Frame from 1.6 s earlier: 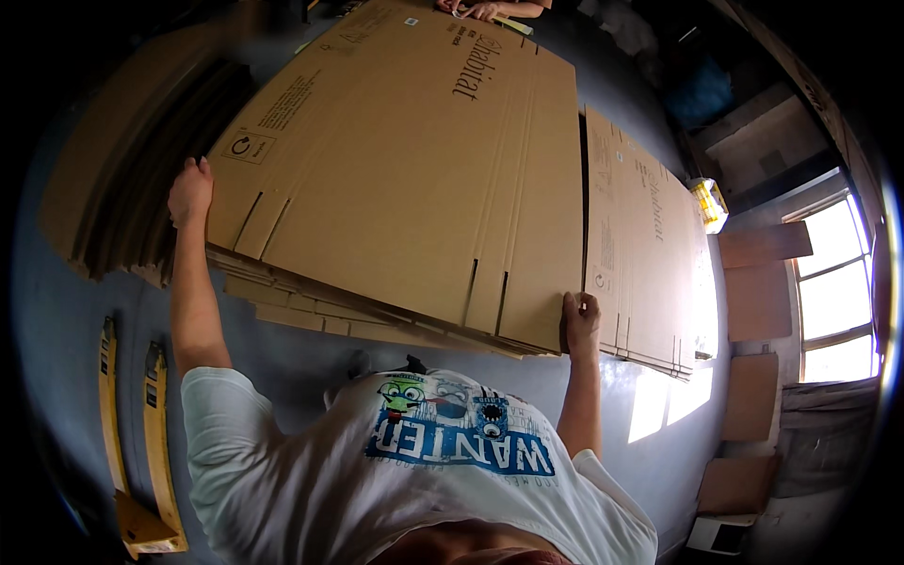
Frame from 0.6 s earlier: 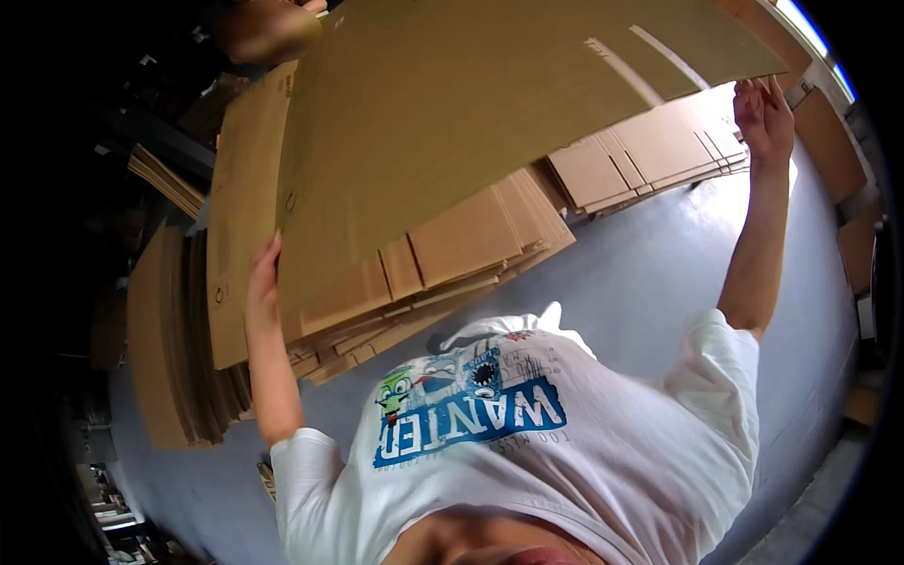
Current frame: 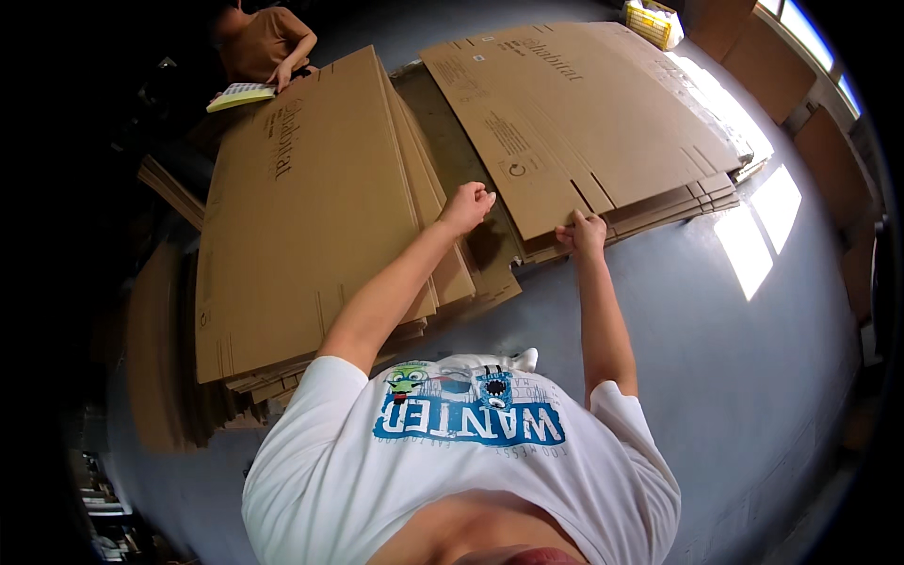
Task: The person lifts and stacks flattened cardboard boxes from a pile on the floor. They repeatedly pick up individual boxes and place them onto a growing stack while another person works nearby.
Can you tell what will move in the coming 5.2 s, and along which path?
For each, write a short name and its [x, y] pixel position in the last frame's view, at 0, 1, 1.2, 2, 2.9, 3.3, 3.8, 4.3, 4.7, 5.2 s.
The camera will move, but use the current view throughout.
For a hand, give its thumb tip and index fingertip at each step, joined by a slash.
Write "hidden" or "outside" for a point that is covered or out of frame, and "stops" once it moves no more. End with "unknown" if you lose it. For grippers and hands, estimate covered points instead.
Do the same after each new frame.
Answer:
flattened cardboard box: [572, 113] [515, 113] stops
flattened cardboard box: [304, 205] [265, 253] [262, 259] [274, 251] [277, 215] [272, 246] [271, 249] [267, 262] [267, 258] [272, 256]
left hand: [490, 195]/[487, 196] [209, 340]/[201, 350] [199, 342]/[197, 350] [197, 333]/[201, 340] stops
right hand: [575, 208]/[575, 216] [433, 258]/[452, 256] [437, 247]/[456, 246] [437, 230]/[442, 230] [422, 247]/[429, 252] [426, 250]/[430, 255] [438, 244]/[442, 248] [437, 244]/[439, 246] [430, 242]/[436, 253] [435, 243]/[443, 253]

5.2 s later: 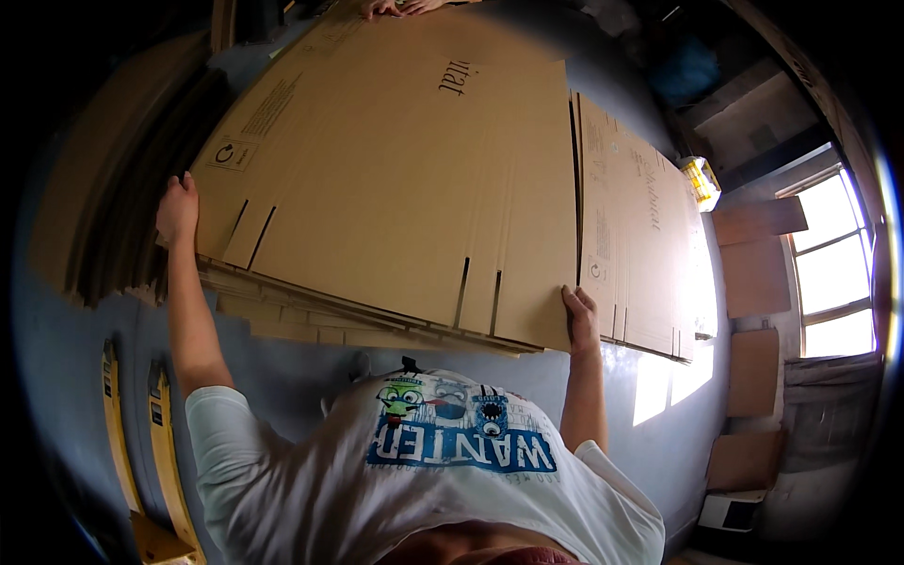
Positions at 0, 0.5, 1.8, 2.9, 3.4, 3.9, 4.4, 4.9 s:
flattened cardboard box: [403, 169] [395, 158] [389, 168] [450, 152] [700, 254] [653, 246] [634, 218] [634, 218]
flattened cardboard box: hidden hidden hidden hidden [503, 203] [503, 203] [383, 178] [348, 173]
left hand: [188, 173]/[180, 186] [191, 177]/[183, 190] [192, 175]/[183, 182] [201, 172]/[204, 178] [611, 240]/[603, 229] [613, 306]/[607, 308] [219, 221]/[204, 211] [220, 200]/[212, 206]
right hand: [566, 287]/[569, 300] [572, 289]/[566, 290] [572, 289]/[569, 296] [636, 281]/[637, 257] [681, 348]/[662, 327] [605, 323]/[597, 326] [609, 314]/[610, 312] [562, 289]/[576, 282]

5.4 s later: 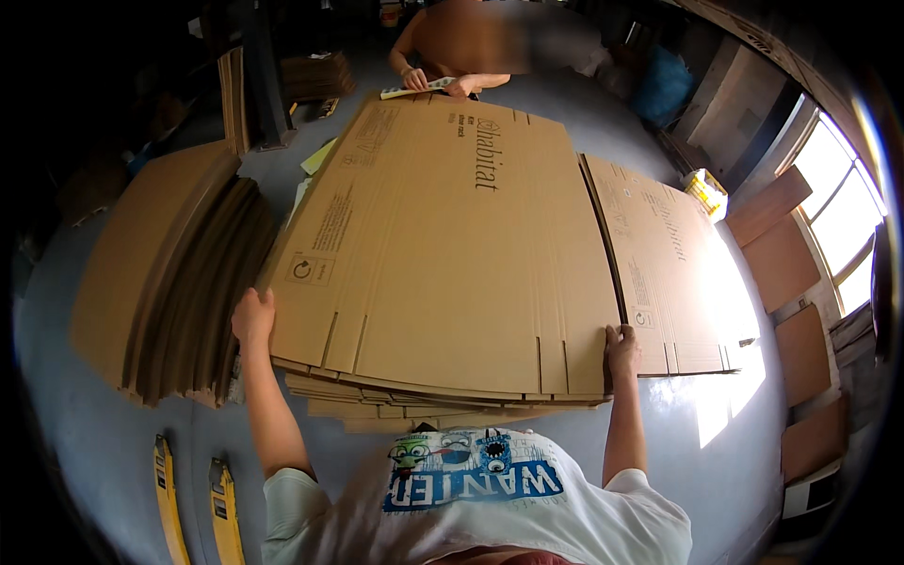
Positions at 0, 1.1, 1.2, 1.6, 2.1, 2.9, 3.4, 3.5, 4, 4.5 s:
flattened cardboard box: [445, 240] [434, 246] [434, 246] [437, 242] [440, 235] [444, 243] [438, 254] [438, 257] [436, 251] [438, 244]
right hand: [610, 325]/[621, 327] [608, 319]/[619, 319] [608, 319]/[618, 318] [609, 319]/[618, 320] [605, 322]/[615, 321] [604, 319]/[613, 319] [603, 319]/[612, 319] [604, 317]/[614, 317] [604, 316]/[616, 314] [613, 316]/[606, 313]

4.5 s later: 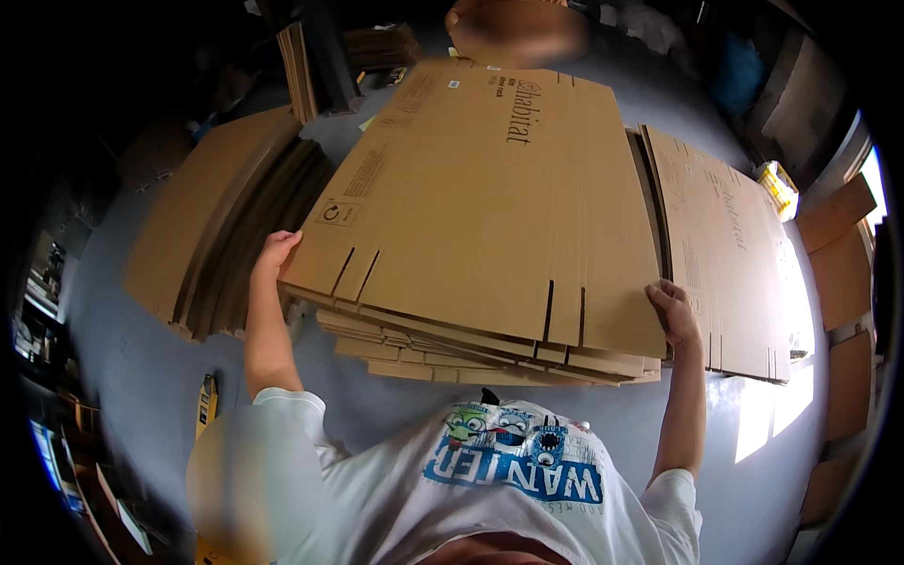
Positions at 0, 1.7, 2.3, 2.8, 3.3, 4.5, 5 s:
flattened cardboard box: [480, 198] [727, 248] stops
flattened cardboard box: hidden [529, 209] [481, 211] stops
left hand: [300, 232]/[299, 240] [359, 273]/[348, 261] [303, 254]/[284, 253] [295, 239]/[290, 247] [294, 226]/[297, 232] [300, 236]/[294, 245] [300, 237]/[295, 246]
right hand: [651, 287]/[645, 283] [666, 346]/[687, 318] [660, 297]/[664, 301] [635, 306]/[653, 309] [650, 303]/[659, 312] [643, 301]/[646, 308] [644, 303]/[647, 308]

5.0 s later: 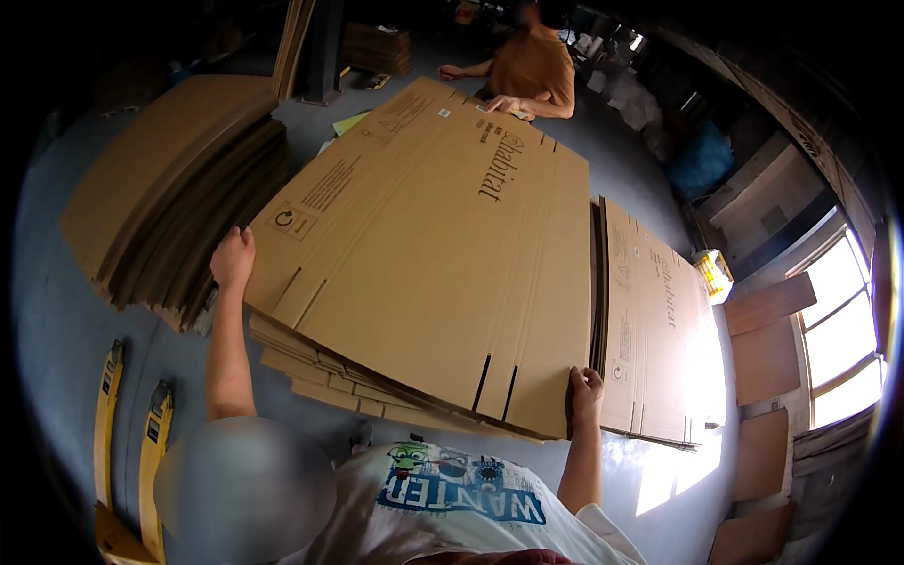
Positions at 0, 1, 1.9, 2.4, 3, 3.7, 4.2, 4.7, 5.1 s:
flattened cardboard box: [441, 247] [444, 244] [456, 244] [450, 248] [446, 250] [448, 250] [500, 286] [678, 315] [657, 346]
left hand: [247, 231]/[239, 238] [248, 227]/[239, 237] [247, 229]/[237, 236] [248, 230]/[238, 238] [248, 230]/[238, 238] [254, 222]/[242, 222] [295, 278]/[300, 267] [625, 347]/[612, 339] [604, 385]/[603, 384]
right hand: [575, 369]/[576, 374] [573, 370]/[578, 371] [568, 374]/[575, 370] [572, 373]/[572, 369] [575, 373]/[575, 371] [654, 282]/[666, 270] [668, 385]/[660, 384] [665, 394]/[654, 387] [624, 414]/[620, 419]

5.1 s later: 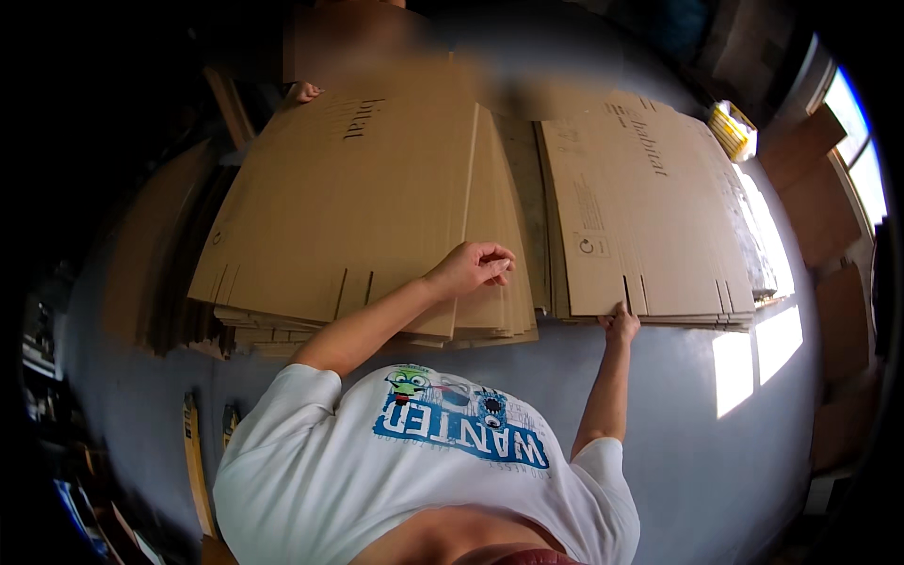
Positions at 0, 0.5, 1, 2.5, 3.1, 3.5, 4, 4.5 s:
flattened cardboard box: [643, 205] [616, 175] [616, 175] [616, 175] [616, 175] [616, 175] [616, 175] hidden
flattened cardboard box: [346, 198] [345, 209] [311, 204] [317, 200] [311, 201] [310, 201] [309, 206] [392, 171]
left hand: [506, 264]/[512, 262] [221, 262]/[209, 257] [214, 265]/[206, 269] [209, 252]/[206, 260] [212, 253]/[207, 258] [211, 253]/[206, 258] [212, 251]/[207, 256] [264, 237]/[273, 233]
right hand: [622, 298]/[622, 305] [595, 291]/[590, 302] [470, 277]/[489, 286] [470, 264]/[470, 268] [477, 267]/[477, 272] [476, 266]/[475, 273] [472, 264]/[469, 266] [767, 244]/[744, 218]

